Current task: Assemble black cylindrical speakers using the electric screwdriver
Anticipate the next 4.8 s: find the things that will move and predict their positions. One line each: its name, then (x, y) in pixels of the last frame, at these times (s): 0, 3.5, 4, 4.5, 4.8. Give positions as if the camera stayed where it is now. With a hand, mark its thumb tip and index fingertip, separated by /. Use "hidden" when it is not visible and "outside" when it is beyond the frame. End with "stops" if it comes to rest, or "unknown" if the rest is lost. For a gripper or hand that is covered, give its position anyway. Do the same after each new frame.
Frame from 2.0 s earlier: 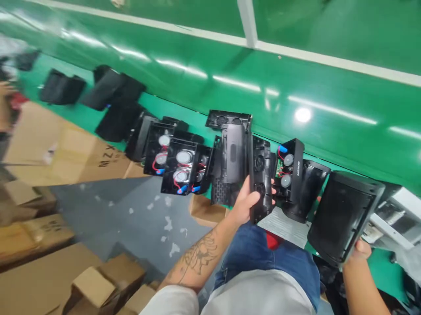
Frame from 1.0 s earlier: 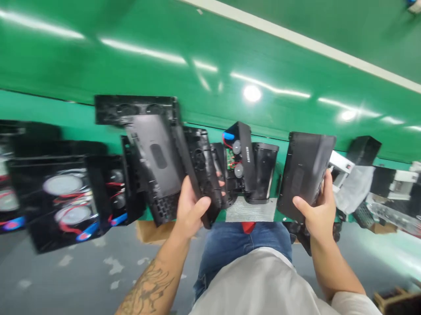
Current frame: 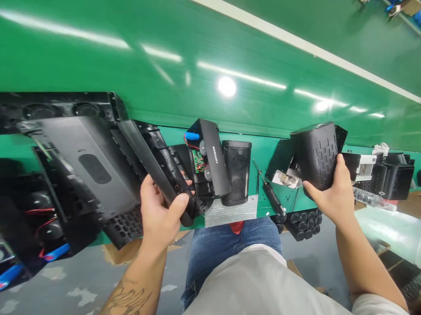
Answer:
large black slotted speaker housing: (316, 156) (301, 212) stops
black speaker front grille panel: (162, 171) (236, 275) (237, 256) (231, 249) (230, 248)
black speaker body with drivers and battery: (207, 160) (261, 264) (259, 255) (256, 246) (254, 245)
left hand: (190, 193)/(170, 175) (234, 305)/(243, 257) (231, 283)/(239, 243) (232, 272)/(235, 237) (231, 272)/(232, 237)
right hand: (306, 181)/(339, 153) (271, 288)/(257, 240) unknown

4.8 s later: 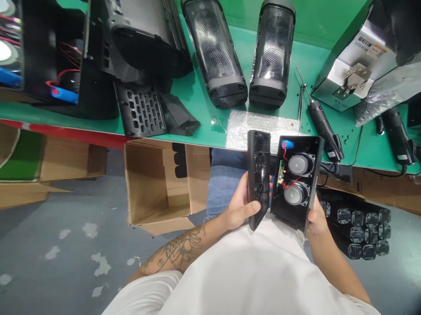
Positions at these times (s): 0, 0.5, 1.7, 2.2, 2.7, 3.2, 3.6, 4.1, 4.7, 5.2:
black speaker front grille panel: (259, 178) (261, 182) (265, 174) (274, 166) (276, 189) (274, 166) (277, 123) (264, 131) (259, 128) (254, 131)
black speaker body with drivers and battery: (297, 181) (290, 180) (285, 176) (294, 172) (285, 195) (280, 177) (276, 135) (264, 137) (259, 135) (254, 136)
black electric screwdriver: (324, 129) (324, 129) (324, 129) (324, 129) (324, 129) (324, 129) (325, 127) (338, 121) (367, 157) (363, 186)
left hand: (261, 204)/(262, 172) (269, 211)/(258, 171) (286, 213)/(260, 170) (271, 188)/(264, 160) (264, 211)/(265, 191) (259, 205)/(260, 156) (260, 139)/(283, 133) (257, 155)/(274, 145) (275, 163)/(284, 147) (390, 143)/(370, 140)
right hand: (309, 212)/(297, 173) (295, 211)/(297, 169) (284, 209)/(296, 173) (288, 214)/(300, 167) (273, 217)/(275, 185) (279, 205)/(283, 172) (321, 135)/(333, 123) (333, 129)/(337, 118) (362, 164)/(364, 146) (360, 192)/(353, 176)

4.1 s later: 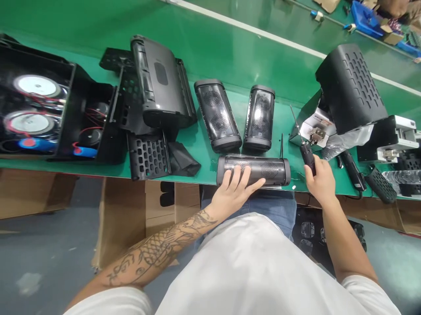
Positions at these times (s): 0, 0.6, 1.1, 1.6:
black speaker front grille panel: (253, 169) (249, 170) (245, 172) (245, 172)
black electric screwdriver: (309, 160) (331, 189) (333, 212) (318, 211)
left hand: (247, 188)/(261, 181) (263, 197)/(269, 184) (338, 185)/(330, 177) (319, 175)/(314, 176)
right hand: (305, 166)/(308, 156) (327, 195)/(328, 179) (329, 216)/(324, 201) (317, 214)/(312, 202)

